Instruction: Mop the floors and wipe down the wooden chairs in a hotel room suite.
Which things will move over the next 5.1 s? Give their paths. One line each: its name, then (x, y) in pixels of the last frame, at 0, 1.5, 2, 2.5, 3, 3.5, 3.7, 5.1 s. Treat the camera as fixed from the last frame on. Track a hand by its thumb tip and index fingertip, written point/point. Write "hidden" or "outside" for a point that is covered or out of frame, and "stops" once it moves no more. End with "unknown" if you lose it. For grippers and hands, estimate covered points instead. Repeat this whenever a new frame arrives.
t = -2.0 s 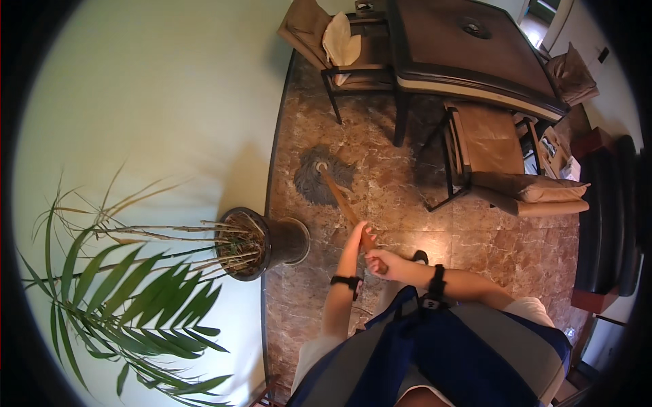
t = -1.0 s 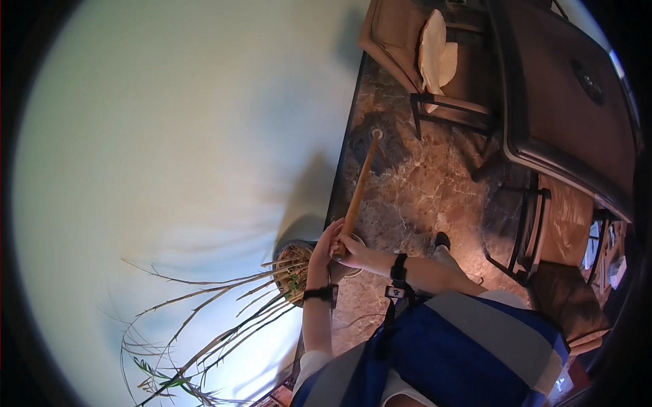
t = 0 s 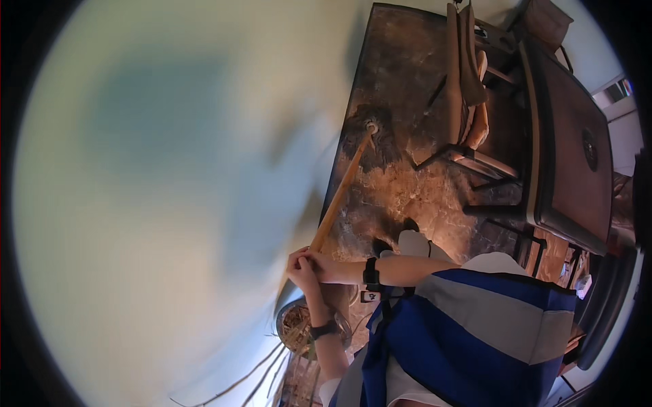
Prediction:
wooden-handled gray string mop: (346, 181) outside outside outside outside outside outside (410, 30)
left hand: (303, 259)/(309, 256) (362, 12)/(363, 13) outside outside/(382, 6) (402, 2)/(403, 4) (418, 1)/(416, 1) outside (414, 48)/(412, 49)
right hand: (304, 254)/(303, 256) (363, 20)/(363, 22) outside (387, 0)/(389, 1) outside outside outside (402, 37)/(401, 40)

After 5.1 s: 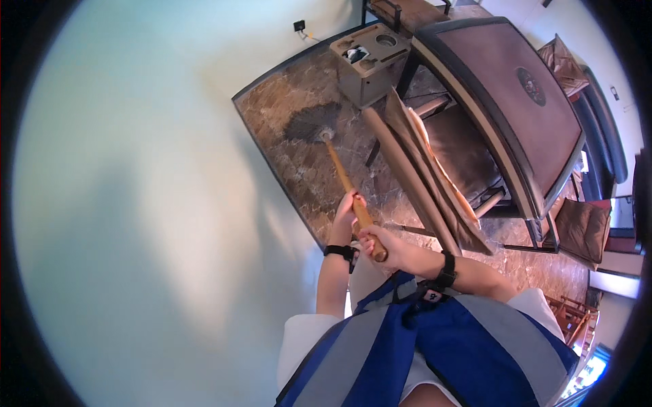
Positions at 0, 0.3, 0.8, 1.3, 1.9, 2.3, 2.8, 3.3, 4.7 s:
wooden-handled gray string mop: (345, 183) (396, 232) (426, 261) (408, 267) (469, 283) (500, 304) (484, 321) (500, 324) (499, 264)
left hand: (357, 189)/(356, 193) (405, 241)/(406, 246) (442, 264)/(443, 268) (416, 268)/(424, 268) (469, 278)/(465, 281) (511, 303)/(511, 304) (480, 313)/(479, 314) (496, 318)/(488, 317) (503, 269)/(498, 268)
right hand: (364, 231)/(365, 233) (431, 292)/(434, 293) (477, 290)/(473, 301) (451, 313)/(447, 295) (515, 313)/(507, 298) (549, 325)/(543, 313) (519, 345)/(514, 332) (531, 347)/(523, 338) (511, 293)/(508, 290)

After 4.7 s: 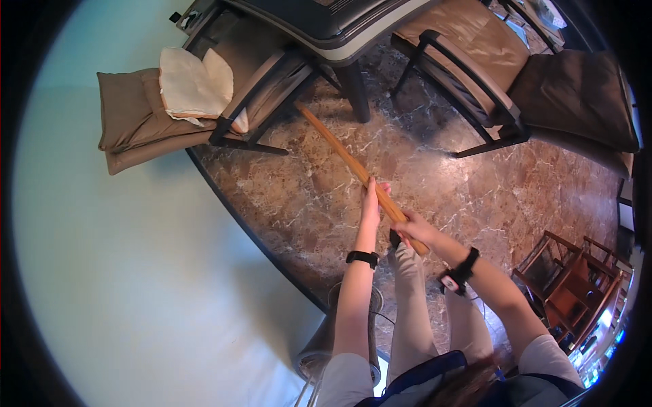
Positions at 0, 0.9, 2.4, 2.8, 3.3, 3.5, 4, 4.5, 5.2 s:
wooden-handled gray string mop: (356, 169) (369, 177) (515, 265) (486, 218) (476, 248) (490, 273) (534, 321) (553, 325) (574, 269)
left hand: (376, 179)/(377, 180) (390, 182)/(389, 189) (516, 298)/(514, 304) (487, 227)/(483, 230) (477, 278)/(473, 280) (493, 299)/(490, 301) (528, 351)/(525, 354) (537, 370)/(532, 372) (561, 284)/(559, 285)
right hand: (394, 227)/(395, 221) (415, 262)/(419, 259) (517, 362)/(516, 361) (471, 293)/(469, 294) (455, 352)/(455, 351) (484, 368)/(483, 367) (533, 401)/(529, 401) outside (551, 330)/(549, 327)

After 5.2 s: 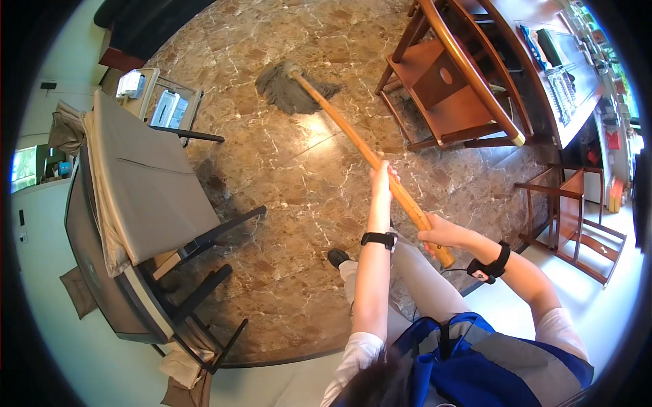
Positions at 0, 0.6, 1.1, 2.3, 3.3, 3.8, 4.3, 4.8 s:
wooden-handled gray string mop: (362, 148) (417, 214) (408, 186) (255, 205) (395, 155) (328, 25) outside outside
left hand: (390, 159)/(389, 165) (480, 258)/(474, 263) (479, 224)/(481, 229) (285, 202)/(287, 204) (453, 211)/(452, 221) (364, 55)/(366, 68) outside outside
right hand: (421, 238)/(421, 229) (515, 315)/(511, 314) (518, 292)/(517, 291) (327, 244)/(331, 243) (488, 273)/(489, 279) (355, 76)/(360, 85) outside outside

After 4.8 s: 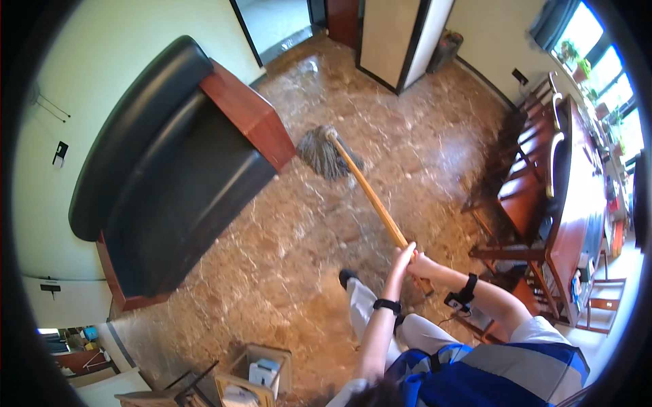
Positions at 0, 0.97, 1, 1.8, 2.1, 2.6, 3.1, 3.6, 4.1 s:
wooden-handled gray string mop: (372, 198) (312, 69) (310, 68) (317, 55) (329, 49) (338, 62) (331, 64) (317, 67) (337, 123)
left hand: (413, 242)/(414, 250) (342, 88)/(339, 93) (339, 86)/(334, 91) (330, 66)/(323, 72) (336, 61)/(330, 64) (345, 83)/(334, 83) (339, 82)/(327, 83) (320, 81)/(312, 84) (331, 144)/(322, 149)
right hand: (406, 269)/(408, 264) (339, 97)/(344, 102) (335, 94)/(340, 98) (336, 65)/(338, 69) (326, 60)/(327, 64) (338, 69)/(339, 75) (338, 68)/(340, 71) (319, 74)/(321, 80) (348, 158)/(347, 166)

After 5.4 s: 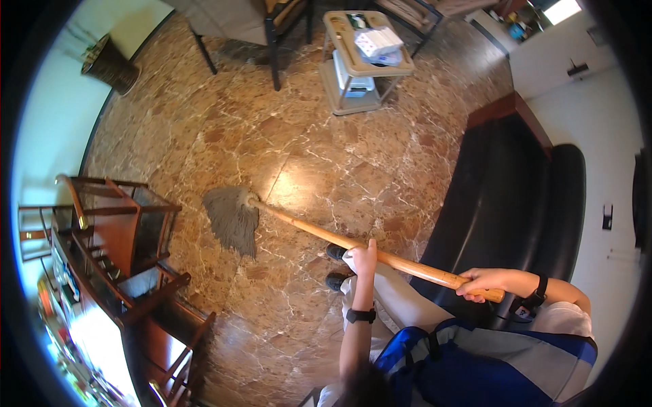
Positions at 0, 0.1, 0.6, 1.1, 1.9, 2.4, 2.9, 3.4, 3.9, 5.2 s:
wooden-handled gray string mop: (346, 242) (357, 242) (415, 259) (467, 261) (480, 123) (455, 108) (456, 110) (454, 112) (453, 112) (477, 111)
beige tea trolley with plastic boxes: (363, 59) (363, 59) (363, 59) (363, 59) (363, 59) (362, 56) (358, 55) (330, 57) stops
left hand: (372, 240)/(356, 251) (386, 242)/(367, 251) (446, 291)/(423, 287) (474, 298)/(458, 286) (454, 136)/(449, 137) (367, 81)/(369, 89) (354, 82)/(356, 88) (296, 74)/(301, 79) (297, 90)/(300, 99) (484, 133)/(484, 136)
right hand: (460, 294)/(458, 294) (466, 304)/(463, 304) (484, 359)/(480, 362) (494, 357)/(489, 359) (520, 197)/(520, 198) (526, 174)/(525, 173) (534, 166)/(531, 166) (535, 165)/(532, 164) (532, 165)/(528, 166) (540, 163)/(538, 169)

